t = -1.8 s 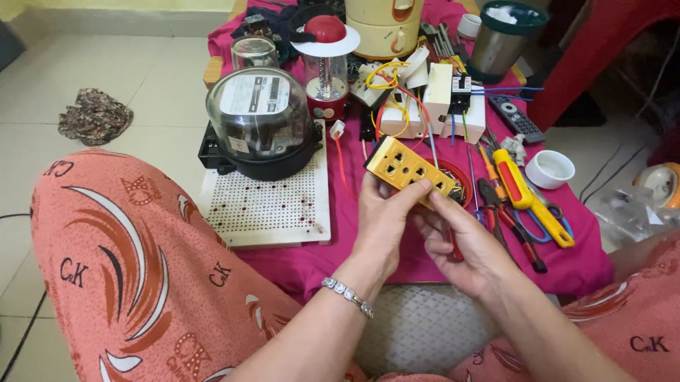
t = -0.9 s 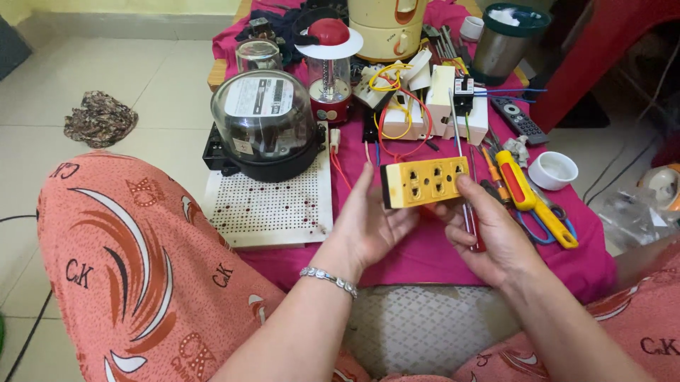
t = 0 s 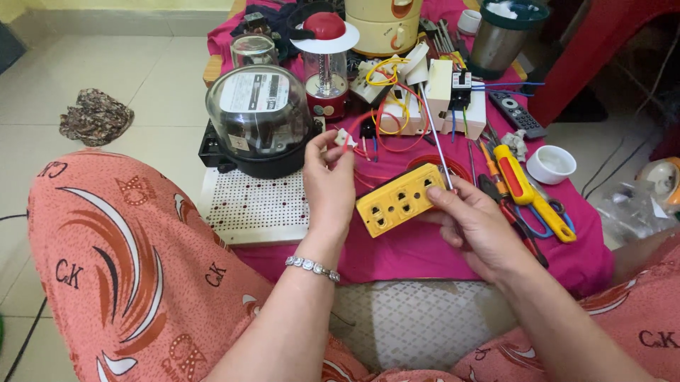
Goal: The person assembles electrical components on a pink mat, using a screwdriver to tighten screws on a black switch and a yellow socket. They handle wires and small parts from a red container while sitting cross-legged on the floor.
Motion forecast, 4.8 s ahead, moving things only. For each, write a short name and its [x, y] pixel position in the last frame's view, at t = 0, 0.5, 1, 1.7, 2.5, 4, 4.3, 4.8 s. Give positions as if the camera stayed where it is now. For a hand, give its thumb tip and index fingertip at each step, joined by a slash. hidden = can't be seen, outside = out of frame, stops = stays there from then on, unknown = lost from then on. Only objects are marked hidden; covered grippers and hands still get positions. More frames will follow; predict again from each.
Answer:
yellow socket strip with red cord and white plug: [402, 199] [407, 196] [408, 198] [407, 197] [410, 195] [353, 159] stops
long screwdriver with red handle: [442, 162] [439, 164] [440, 163] [439, 162] [442, 163] [424, 202] [434, 205] [433, 208]
left hand: [351, 156]/[336, 134] [432, 212]/[416, 163] [417, 225]/[409, 180] [417, 216]/[409, 190] [420, 218]/[408, 183] [367, 164]/[343, 140] [362, 168]/[349, 142] [362, 168]/[348, 140]
right hand: [431, 190]/[427, 180] [433, 197]/[433, 182] [430, 201]/[434, 178] [426, 202]/[430, 178] [430, 201]/[433, 178] [439, 233]/[427, 203] [451, 232]/[440, 210] [452, 234]/[443, 213]

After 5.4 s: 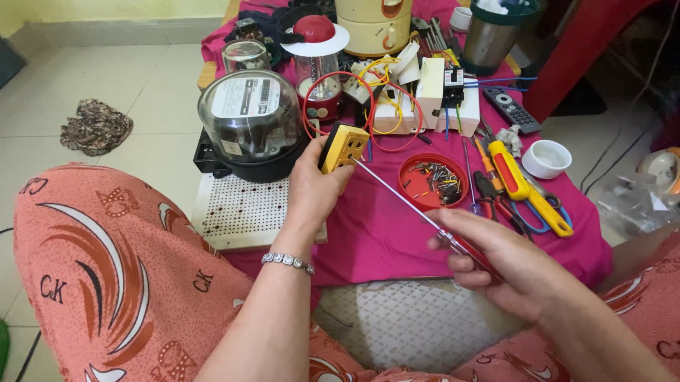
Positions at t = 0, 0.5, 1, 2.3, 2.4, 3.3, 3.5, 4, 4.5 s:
left hand: [347, 170]/[334, 139] [347, 171]/[337, 143] [346, 170]/[337, 141] [345, 166]/[337, 141] [345, 167]/[338, 142] [351, 173]/[342, 141] [354, 175]/[347, 144] [357, 175]/[351, 146] [349, 167]/[335, 138]
right hand: [448, 213]/[431, 223] [439, 218]/[428, 233] [442, 224]/[422, 233] [428, 236]/[412, 217] [430, 235]/[408, 218] [430, 242]/[411, 220] [442, 234]/[412, 220] [441, 234]/[411, 218] [436, 226]/[407, 211]

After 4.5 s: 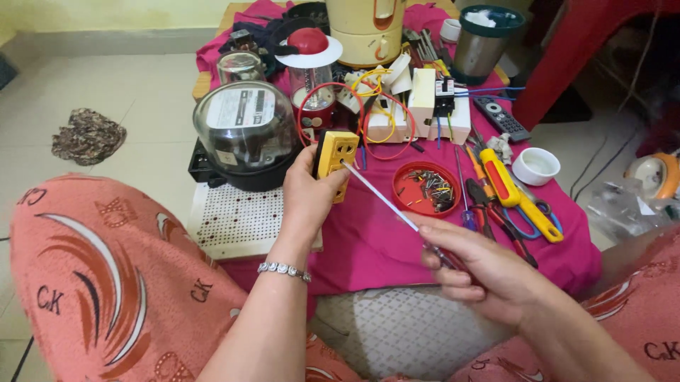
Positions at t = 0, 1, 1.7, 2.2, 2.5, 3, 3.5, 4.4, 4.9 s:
yellow socket strip with red cord and white plug: [337, 162] [309, 141] [284, 159] [284, 149] [353, 170] [377, 187] [330, 154] [375, 161] [415, 140]
long screwdriver with red handle: [409, 223] [367, 215] stops
left hand: [343, 174]/[328, 146] [291, 130]/[306, 127] [255, 139]/[322, 107] [259, 131]/[302, 109] [332, 142]/[365, 153] [365, 161]/[388, 186] [331, 141]/[332, 138] [382, 156]/[360, 125] [372, 167]/[349, 150]
right hand: [428, 233]/[400, 217] [392, 241]/[400, 202] [390, 181]/[433, 152] [407, 144]/[394, 146] [449, 97]/[421, 101] [444, 111]/[437, 116] [376, 150]/[388, 139] [361, 189]/[369, 158] [399, 157]/[408, 138]

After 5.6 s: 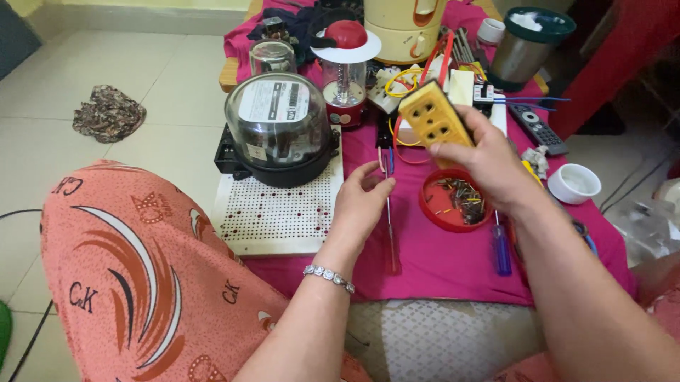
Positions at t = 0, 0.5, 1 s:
yellow socket strip with red cord and white plug: [437, 123] [431, 85] [439, 65]
left hand: [396, 183]/[380, 166] [390, 175]/[375, 160] [381, 173]/[373, 159]
right hand: [429, 152]/[438, 111] [428, 78]/[447, 89] [453, 78]/[460, 63]

